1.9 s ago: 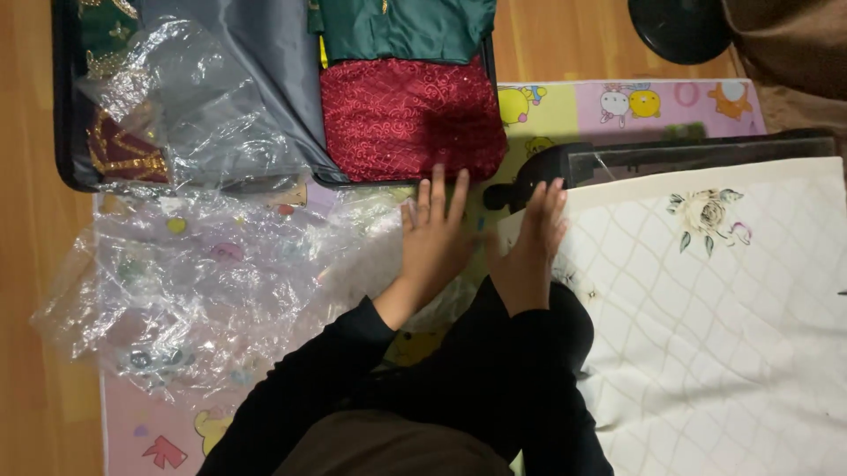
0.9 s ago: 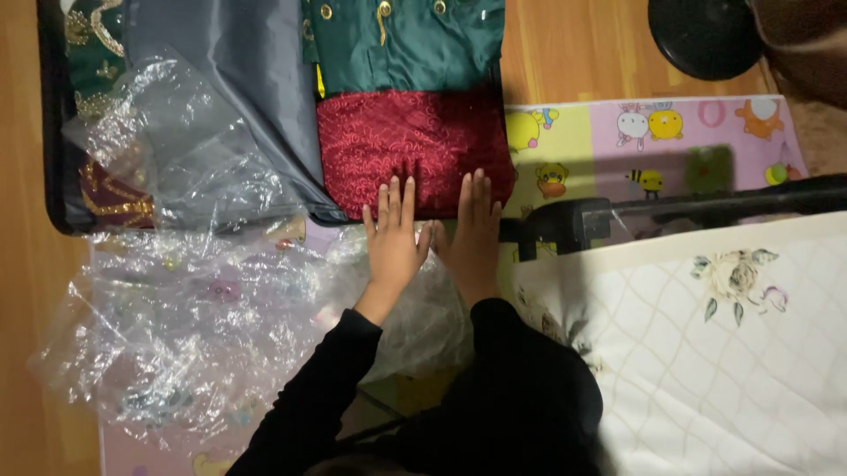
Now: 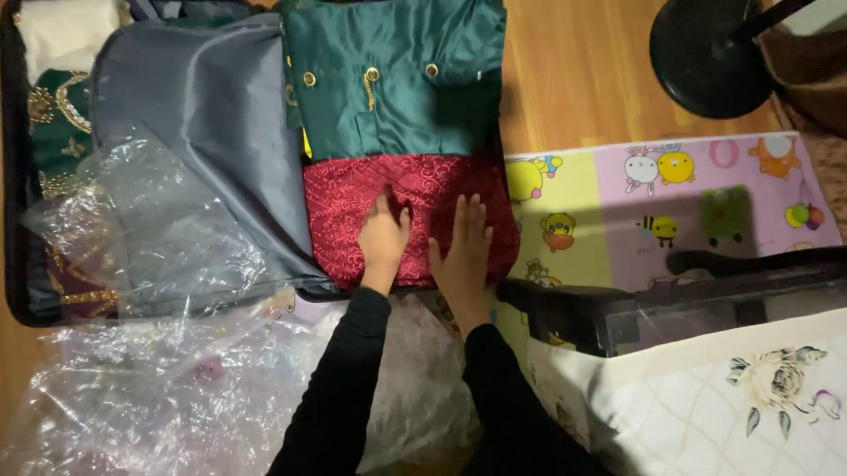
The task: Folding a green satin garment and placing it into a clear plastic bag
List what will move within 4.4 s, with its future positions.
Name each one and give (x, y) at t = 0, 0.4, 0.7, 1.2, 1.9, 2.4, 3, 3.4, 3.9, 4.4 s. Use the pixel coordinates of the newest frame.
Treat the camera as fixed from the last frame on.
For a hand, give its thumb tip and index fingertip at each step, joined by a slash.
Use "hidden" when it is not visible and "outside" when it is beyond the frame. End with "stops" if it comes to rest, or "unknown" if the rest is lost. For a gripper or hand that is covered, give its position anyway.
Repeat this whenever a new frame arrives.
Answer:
green satin garment with gold buttons and chain: (394, 79) (394, 79) (394, 79) (394, 79) (394, 79) (394, 79) (394, 79) (394, 79) (394, 79) (412, 101)
left hand: (406, 213)/(384, 197) (414, 264)/(398, 251) (391, 293)/(382, 276) (372, 291)/(369, 277) (374, 300)/(364, 288) (373, 309)/(364, 295) (389, 275)/(362, 283) (421, 174)/(429, 124) (410, 169)/(429, 126) (411, 198)/(426, 148)
right hand: (430, 240)/(462, 196) (411, 264)/(421, 218) (401, 280)/(398, 258) (399, 291)/(389, 279) (404, 304)/(393, 291) (393, 304)/(396, 309) (393, 227)/(393, 221) (433, 179)/(449, 130) (437, 189)/(453, 139) (465, 158)/(485, 187)

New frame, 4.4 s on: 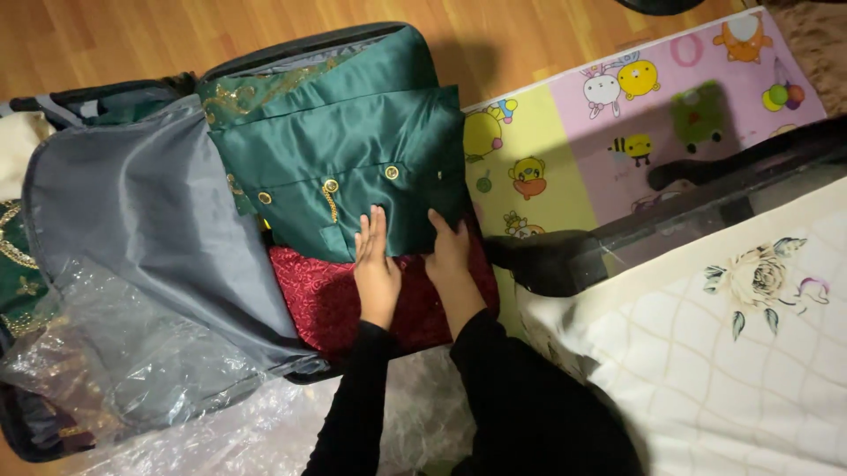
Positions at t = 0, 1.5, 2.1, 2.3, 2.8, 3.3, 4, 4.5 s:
green satin garment with gold buttons and chain: (347, 169) (385, 226) outside outside outside outside outside outside
left hand: (385, 259)/(381, 208) outside/(300, 405) outside outside outside outside (689, 468)/(682, 437) outside
right hand: (428, 194)/(464, 206) (645, 450)/(605, 387) outside outside outside outside outside outside

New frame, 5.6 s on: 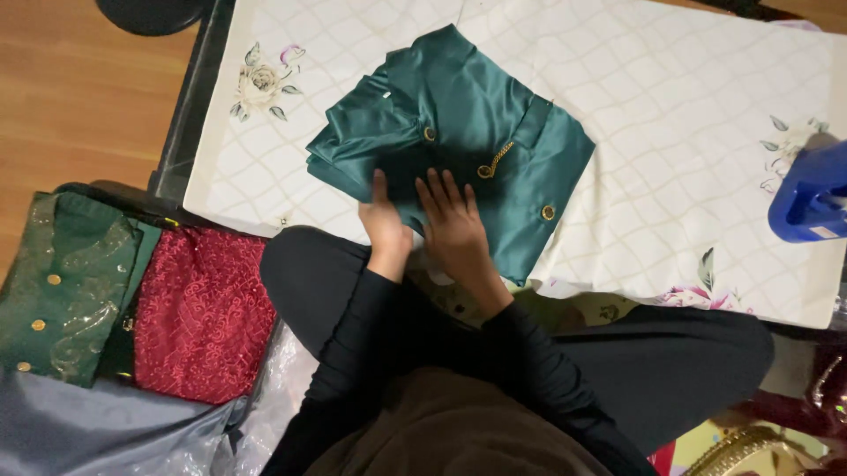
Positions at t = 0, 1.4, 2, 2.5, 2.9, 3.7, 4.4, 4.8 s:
green satin garment with gold buttons and chain: (457, 148) (485, 146) stops
left hand: (371, 169)/(375, 169) (383, 162)/(370, 173) (373, 191)/(339, 169) (477, 209)/(484, 174) (427, 185)/(413, 150) (423, 191)/(411, 156) (456, 206)/(449, 170) (430, 193)/(419, 157)
right hand: (428, 223)/(416, 179) (490, 235)/(492, 198) (538, 241)/(518, 198) (494, 223)/(502, 186) (560, 217)/(585, 188) (542, 220)/(569, 188) (504, 222)/(518, 184) (538, 220)/(564, 186)

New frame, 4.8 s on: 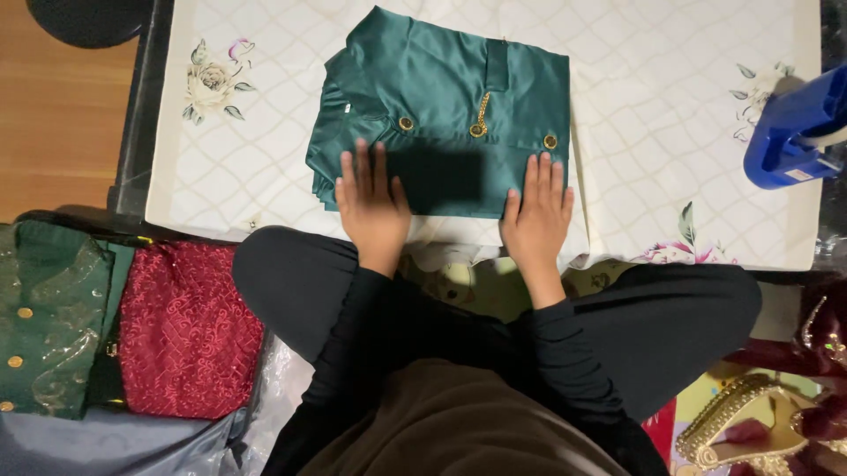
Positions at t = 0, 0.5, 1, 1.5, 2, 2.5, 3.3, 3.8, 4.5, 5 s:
left hand: (398, 181)/(381, 145) (475, 187)/(480, 146) (417, 180)/(400, 146) (487, 144)/(477, 103) (475, 135)/(456, 121) (477, 140)/(456, 125) (539, 129)/(533, 93) (522, 136)/(520, 101) (528, 136)/(499, 99) (523, 139)/(494, 90)
right hand: (510, 195)/(532, 158) (476, 201)/(479, 164) (526, 186)/(544, 153) (510, 124)/(528, 91) (486, 108)/(497, 79) (549, 84)/(545, 65) (549, 70)/(555, 77) (505, 102)/(497, 63) (479, 74)/(476, 39) (519, 31)/outside

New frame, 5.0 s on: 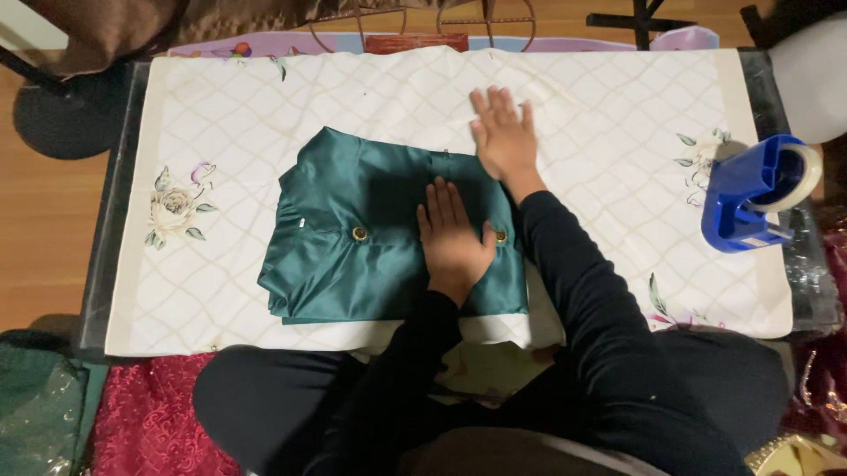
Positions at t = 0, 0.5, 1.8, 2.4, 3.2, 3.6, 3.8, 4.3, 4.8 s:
green satin garment with gold buttons and chain: (394, 234) (394, 234) (394, 234) (394, 234) (394, 234) (402, 231) (408, 243) (401, 239) (408, 246)
left hand: (487, 228)/(452, 185) (485, 220)/(449, 186) (470, 249)/(482, 216) (417, 296)/(432, 262) (321, 217)/(284, 187) (330, 200)/(293, 167) (333, 203)/(311, 185) (314, 194)/(299, 192) (312, 201)/(302, 206)
right hand: (472, 123)/(474, 92) (440, 184)/(418, 165) (514, 200)/(523, 169) (460, 267)/(461, 226) (381, 304)/(372, 264) (349, 262)/(341, 247) (331, 249)/(331, 221) (362, 211)/(383, 179) (335, 191)/(336, 153)

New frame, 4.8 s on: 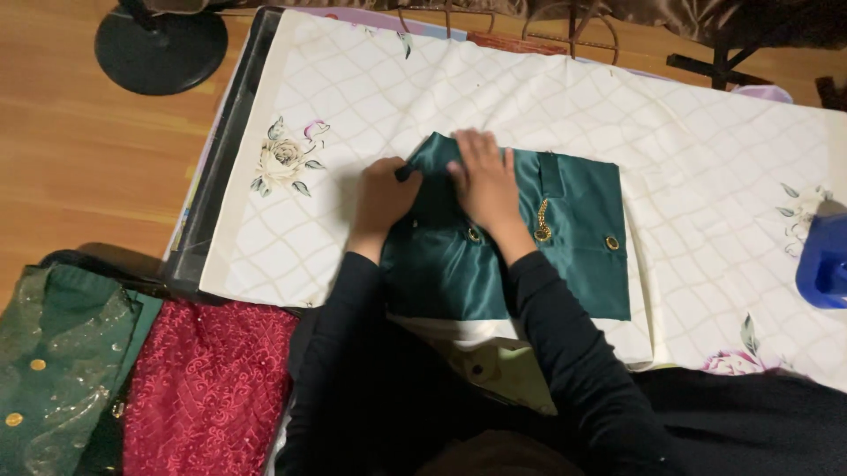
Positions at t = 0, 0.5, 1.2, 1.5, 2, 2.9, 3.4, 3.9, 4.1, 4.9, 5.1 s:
left hand: (419, 173)/(406, 176) (441, 169)/(437, 143) (427, 160)/(406, 171) (418, 159)/(406, 170) (414, 159)/(406, 170) (403, 153)/(385, 159) (492, 206)/(492, 169) (477, 204)/(487, 162) (485, 210)/(497, 169) (481, 174)/(481, 146) (521, 213)/(518, 170)
right hand: (448, 167)/(456, 130) (449, 152)/(452, 154) (441, 163)/(449, 158) (436, 160)/(443, 156) (412, 185)/(426, 149) (424, 179)/(422, 140) (487, 205)/(492, 171) (491, 191)/(518, 161) (479, 195)/(490, 175) (560, 169)/(583, 148) (553, 168)/(554, 150)

